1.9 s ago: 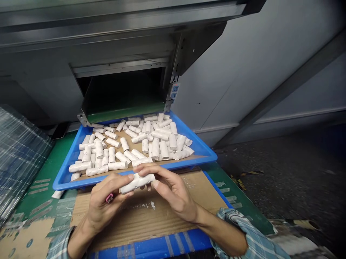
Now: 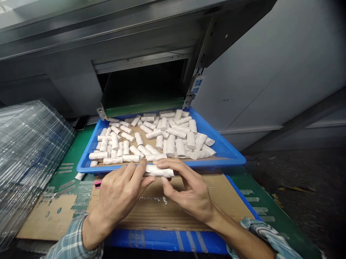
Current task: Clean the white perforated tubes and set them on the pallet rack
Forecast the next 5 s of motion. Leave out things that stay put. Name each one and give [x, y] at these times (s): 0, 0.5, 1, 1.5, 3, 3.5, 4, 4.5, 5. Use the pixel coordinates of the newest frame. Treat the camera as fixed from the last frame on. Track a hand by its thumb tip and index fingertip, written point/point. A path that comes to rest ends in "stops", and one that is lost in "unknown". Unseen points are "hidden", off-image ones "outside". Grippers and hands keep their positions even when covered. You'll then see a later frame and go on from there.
white perforated tube: [158, 171] [158, 174] [154, 174] [152, 171] [148, 177] [150, 183] [149, 187] [149, 191] [150, 192]
pink utility knife: [101, 182] [98, 184] [130, 182] [129, 181] [132, 183] [119, 182] [116, 190] [119, 189] [116, 189]
left hand: [151, 176]/[145, 160] [149, 178]/[145, 162] [148, 177]/[146, 164] [147, 176]/[144, 163] [148, 184]/[144, 171] [148, 192]/[137, 184] [148, 195]/[135, 193] [151, 201]/[141, 188] [153, 204]/[136, 192]
right hand: [163, 177]/[158, 167] [163, 179]/[158, 170] [162, 180]/[157, 170] [158, 178]/[158, 155] [151, 183]/[148, 171] [155, 188]/[144, 175] [154, 189]/[144, 179] [152, 199]/[145, 182] [150, 202]/[139, 181]

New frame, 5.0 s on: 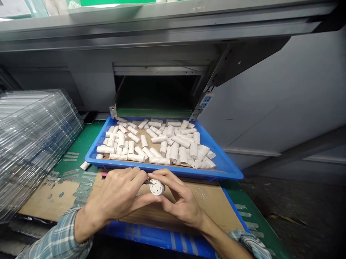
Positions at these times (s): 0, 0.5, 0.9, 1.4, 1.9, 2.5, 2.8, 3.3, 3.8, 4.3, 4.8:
pink utility knife: [125, 179] [126, 180] [128, 185] [143, 209] [142, 212] [145, 194] [146, 186] [140, 190] hidden hidden hidden
left hand: [160, 197]/[142, 186] [159, 196]/[144, 185] [156, 192]/[149, 183] [160, 204]/[159, 197] [160, 200]/[157, 198] [141, 183]/[149, 171] [144, 190]/[152, 173] [159, 195]/[158, 181] [147, 190]/[155, 174] [148, 189]/[157, 174] [146, 186]/[154, 173]
right hand: [156, 196]/[148, 176] [157, 194]/[150, 177] [156, 191]/[154, 177] [156, 191]/[158, 179] [156, 192]/[160, 182] [157, 192]/[158, 182] [157, 190]/[158, 181] [156, 196]/[159, 182] [157, 188]/[159, 178] stops

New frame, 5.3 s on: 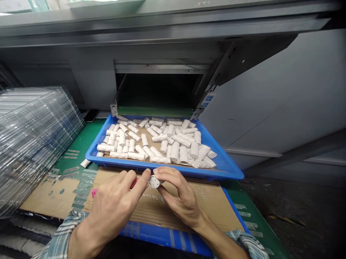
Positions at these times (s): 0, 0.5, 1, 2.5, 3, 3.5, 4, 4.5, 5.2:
white perforated tube: [155, 181] [154, 181] [158, 181] outside hidden hidden hidden hidden hidden
white perforated tube: [159, 137] [159, 137] [159, 137] [159, 137] [159, 137] [159, 137] [157, 137] [155, 164] [157, 167]
pink utility knife: [124, 187] [120, 188] [135, 189] hidden hidden [142, 188] [136, 180] [131, 167] [133, 171]
left hand: [142, 183]/[148, 170] [148, 185]/[146, 177] [148, 189]/[153, 174] unknown
right hand: [159, 182]/[155, 176] [160, 179]/[154, 177] [162, 182]/[160, 175] outside outside [262, 180]/[251, 169] [160, 141]/[156, 135] [160, 168]/[157, 157] [170, 167]/[160, 155]

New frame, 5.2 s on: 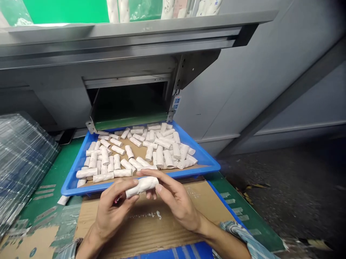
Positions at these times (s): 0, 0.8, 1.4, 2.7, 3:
pink utility knife: [117, 199] [120, 205] [119, 203] [119, 197] [121, 190]
left hand: [136, 195]/[136, 181] [139, 200]/[140, 185] [138, 199]/[140, 185] [134, 198]/[129, 176] [117, 191]/[121, 192]
right hand: [155, 184]/[142, 173] [159, 187]/[146, 188] [157, 188]/[145, 185] [148, 192]/[143, 178] [151, 190]/[147, 180]

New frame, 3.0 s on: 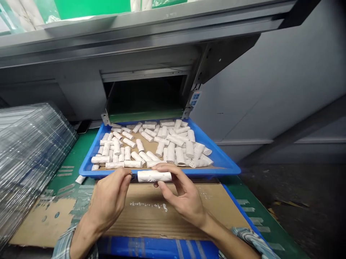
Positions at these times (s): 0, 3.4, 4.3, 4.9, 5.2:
white perforated tube: [155, 176] [173, 161] [155, 175] stops
pink utility knife: [131, 176] hidden [125, 179] stops
right hand: [160, 181]/[157, 170] [167, 170]/[167, 157] [158, 179]/[153, 168] [160, 178]/[156, 168] [159, 178]/[157, 168]

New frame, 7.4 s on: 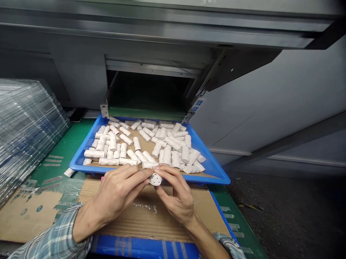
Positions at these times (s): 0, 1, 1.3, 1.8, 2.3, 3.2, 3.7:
white perforated tube: [156, 179] [156, 180] [154, 178] [154, 178] [152, 176] [158, 176] [166, 192]
pink utility knife: [104, 179] hidden hidden hidden [99, 183] [142, 186] [139, 203]
left hand: [145, 179]/[154, 171] [145, 180]/[156, 171] [144, 179]/[154, 171] [144, 178]/[151, 171] [140, 177]/[146, 167] [153, 190]/[156, 177] [156, 198]/[157, 189]
right hand: [158, 181]/[155, 170] [158, 180]/[155, 170] [158, 180]/[155, 169] [157, 180]/[154, 169] [158, 178]/[151, 168] [160, 178]/[162, 170] [160, 193]/[168, 183]

